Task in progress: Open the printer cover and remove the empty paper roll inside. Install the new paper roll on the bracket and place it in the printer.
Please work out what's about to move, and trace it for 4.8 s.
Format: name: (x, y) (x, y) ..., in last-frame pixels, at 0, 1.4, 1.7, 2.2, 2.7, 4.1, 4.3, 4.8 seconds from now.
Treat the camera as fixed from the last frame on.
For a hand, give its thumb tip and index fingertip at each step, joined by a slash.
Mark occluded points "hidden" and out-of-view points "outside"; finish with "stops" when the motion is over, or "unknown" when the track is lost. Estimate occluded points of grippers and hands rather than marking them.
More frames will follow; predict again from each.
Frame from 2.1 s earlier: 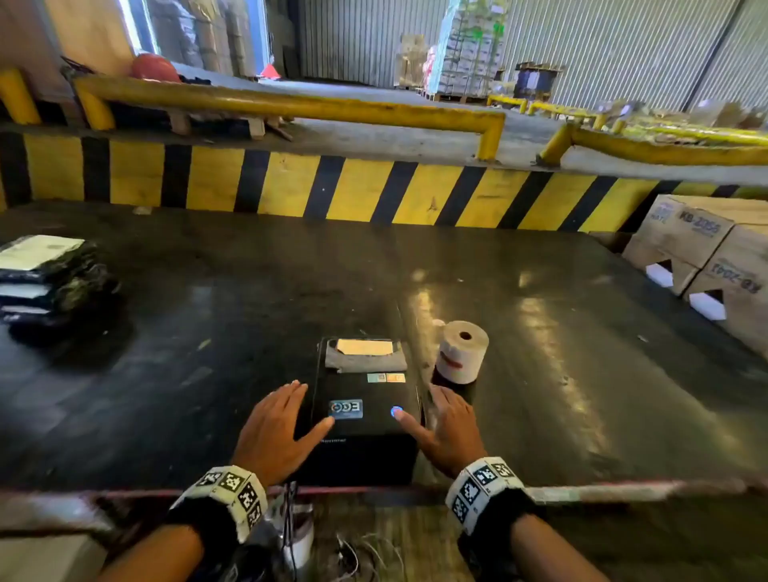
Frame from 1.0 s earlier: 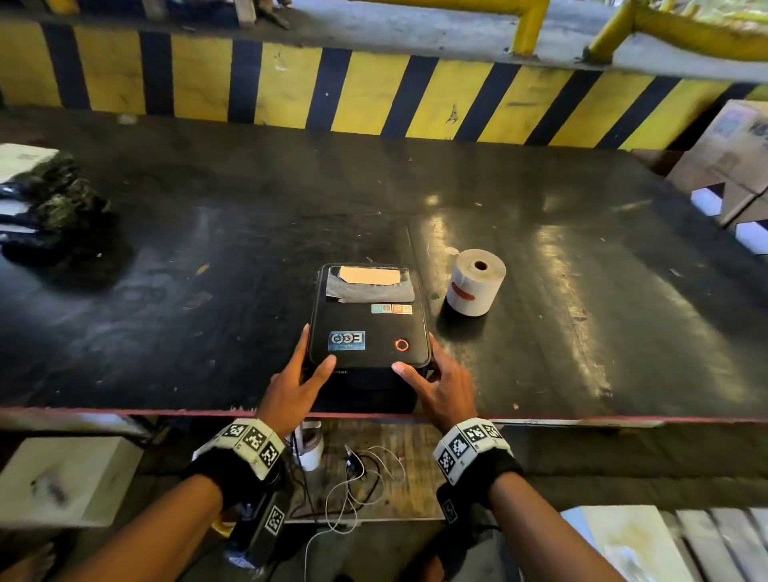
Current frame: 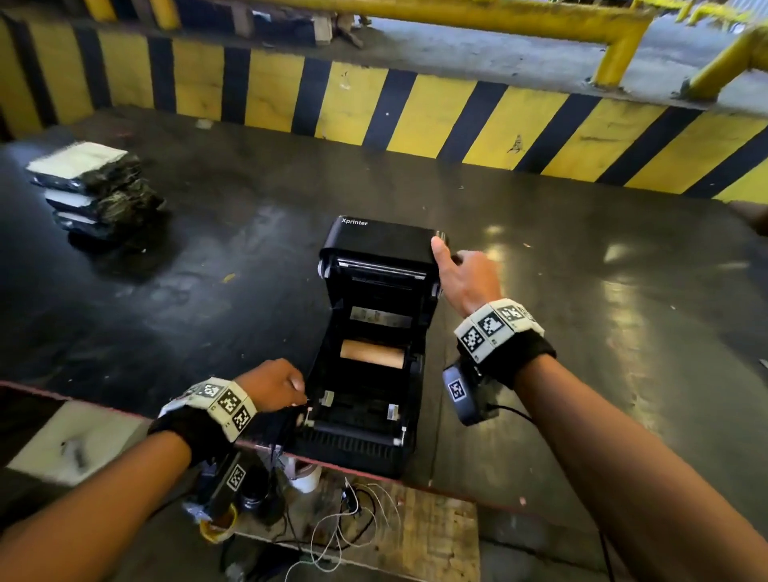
white paper roll: (502, 337) (502, 337) (502, 337) (502, 337) (502, 337) (524, 327) (548, 319) (551, 329)
empty brown cardboard core: (372, 354) (480, 363) (582, 404) (564, 429) (482, 392) (501, 426) stops
black roll spindle: hidden (516, 369) (627, 412) (605, 421) (562, 431) hidden hidden hidden
black spindle end plate: hidden (441, 355) (507, 379) (499, 394) (492, 407) stops
strip of red tape: (484, 350) (484, 350) (484, 350) (484, 350) (484, 350) (522, 318) (560, 308) (581, 328)
left hand: (303, 397)/(302, 399) (449, 345)/(443, 350) (511, 394)/(497, 382) (522, 407)/(506, 391) (471, 407)/(466, 387) (508, 312)/(494, 318) (537, 294)/(531, 315) (570, 307)/(549, 314)
right hand: (434, 239)/(455, 280) (513, 373)/(516, 363) (622, 411)/(628, 404) (591, 426)/(600, 420) (586, 424)/(591, 422) (546, 319)/(544, 329) (596, 319)/(572, 329) (589, 323)/(583, 302)

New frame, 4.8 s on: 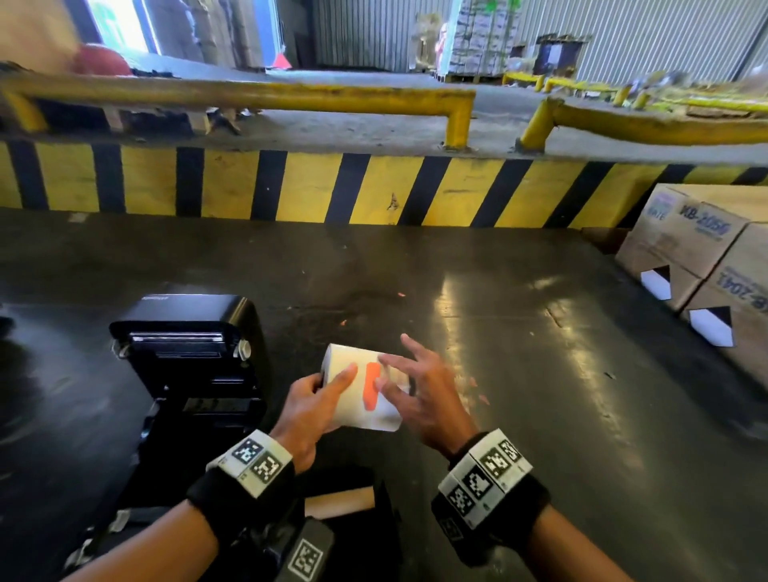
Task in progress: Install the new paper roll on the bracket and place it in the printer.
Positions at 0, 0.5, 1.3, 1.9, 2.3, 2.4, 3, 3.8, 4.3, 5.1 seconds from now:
white paper roll: (362, 388) (358, 376) (355, 445) (331, 444) (317, 455) (313, 454) (288, 409) (300, 378) (347, 407) (423, 420)
black roll spindle: hidden hidden (355, 533) (355, 533) (355, 533) (350, 532) (380, 392) (345, 375) (393, 393) (380, 412)
strip of red tape: (371, 385) (368, 382) (436, 516) (430, 521) (431, 518) stops
left hand: (354, 366)/(353, 374) (352, 350)/(343, 361) (347, 415)/(342, 434) (319, 414)/(310, 432) (302, 427)/(298, 445) (295, 428)/(292, 444) (251, 394)/(254, 395) (264, 355)/(268, 351) (323, 382)/(320, 385) (333, 478)/(335, 460)
right hand: (377, 379)/(377, 356) (375, 373)/(375, 380) (433, 526)/(445, 520) (417, 494)/(424, 486) (376, 524)/(400, 523) (377, 518)/(396, 511) (417, 392)/(424, 400) (340, 375)/(341, 349) (367, 390)/(360, 373) (451, 389)/(434, 398)

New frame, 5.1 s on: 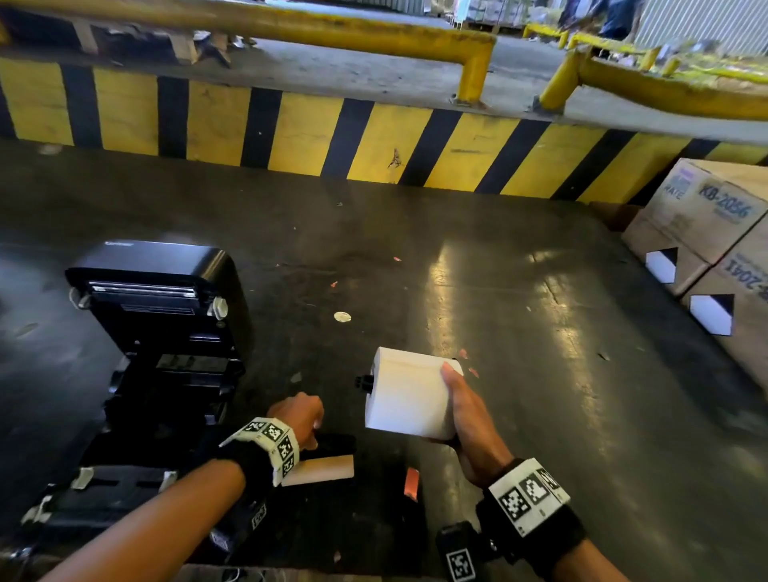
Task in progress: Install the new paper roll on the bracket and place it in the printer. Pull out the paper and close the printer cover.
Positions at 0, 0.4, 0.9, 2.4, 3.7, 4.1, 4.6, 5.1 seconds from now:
white paper roll: (410, 394) (407, 384) (390, 384) (117, 378) (142, 412) (143, 410) (144, 413) (147, 418)
black roll spindle: (365, 384) (363, 375) (346, 374) hidden hidden hidden hidden hidden
black spindle end plate: (332, 444) (333, 443) (332, 388) hidden hidden hidden hidden hidden
left hand: (313, 444)/(316, 426) (321, 446)/(320, 429) (333, 401)/(329, 391) (85, 348)/(107, 379) (121, 411)/(120, 419) (115, 423)/(103, 425) (111, 438)/(90, 437) (101, 456)/(80, 448)
right hand: (442, 365)/(424, 373) (438, 355)/(420, 361) (418, 356)/(403, 364) (121, 350)/(155, 327) (133, 428)/(201, 371) (144, 415)/(201, 400) (161, 436)/(180, 460) (180, 447)/(170, 463)

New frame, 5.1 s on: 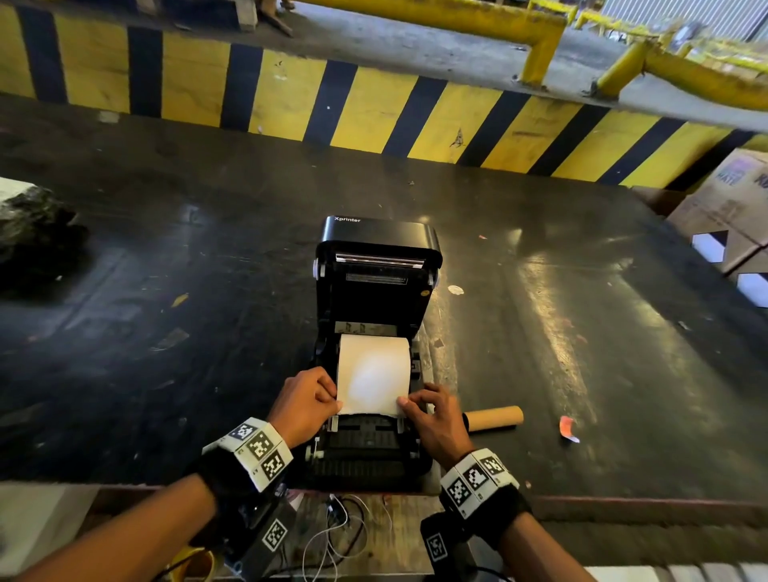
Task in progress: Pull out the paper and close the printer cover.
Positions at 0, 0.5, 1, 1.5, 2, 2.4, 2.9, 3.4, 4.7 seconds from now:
right hand: (399, 398)/(400, 410) (392, 407)/(399, 417) (396, 407)/(401, 422) (390, 409)/(392, 415) (396, 404)/(396, 412) (401, 399)/(403, 414) (398, 404)/(399, 412) (395, 401)/(400, 406) (377, 446)/(384, 439)

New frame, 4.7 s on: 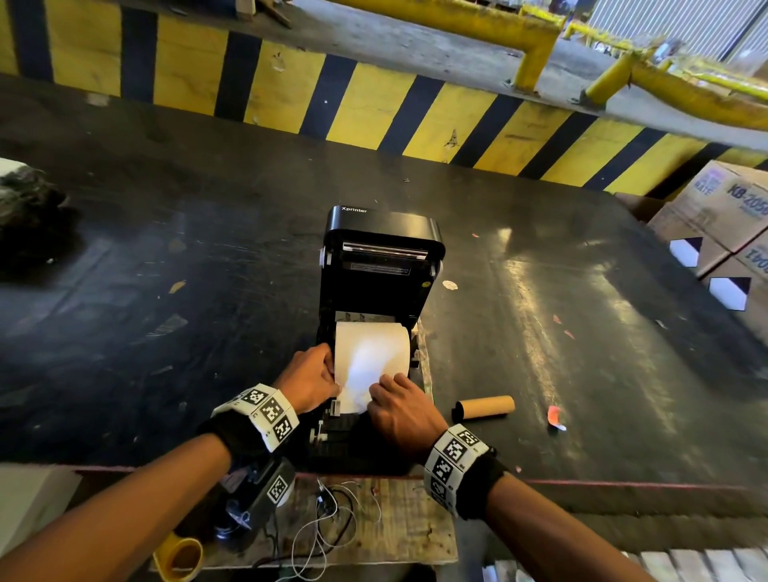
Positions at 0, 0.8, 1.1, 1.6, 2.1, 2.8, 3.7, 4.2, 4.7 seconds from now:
black label printer with hinged cover: (380, 264) (380, 264) (380, 264) (380, 264) (380, 264) (380, 264) (380, 256) (380, 267) (376, 352)
left hand: (339, 391)/(334, 372) (333, 449)/(337, 440) (328, 449)/(337, 439) (319, 455)/(331, 453) (328, 492)/(341, 485) (331, 548)/(343, 540) (354, 218)/(345, 193) (354, 250)/(348, 220) (344, 402)/(335, 356)
right hand: (377, 430)/(385, 424) (371, 420)/(380, 425) (369, 428)/(374, 431) (376, 446)/(378, 444) (369, 495)/(382, 478) (394, 534)/(388, 530) (426, 225)/(427, 213) (425, 254)/(428, 227) (420, 404)/(433, 358)

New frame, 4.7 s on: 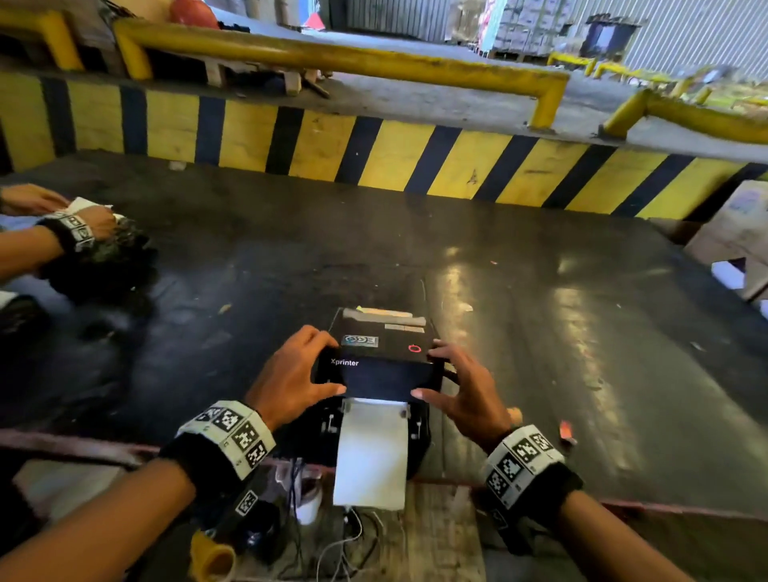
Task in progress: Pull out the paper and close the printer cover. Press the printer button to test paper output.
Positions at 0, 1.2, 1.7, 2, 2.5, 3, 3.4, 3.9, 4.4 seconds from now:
black label printer with hinged cover: (380, 354) (379, 379) stops
left hand: (345, 390)/(339, 351) (312, 486)/(322, 411) (312, 480)/(320, 410) (313, 483)/(320, 411) (313, 481)/(321, 411) (313, 480)/(322, 410) (314, 484)/(322, 412) stops
right hand: (413, 395)/(425, 356) (423, 488)/(424, 415) (416, 483)/(424, 415) (418, 472)/(423, 412) (417, 463)/(424, 408) stops

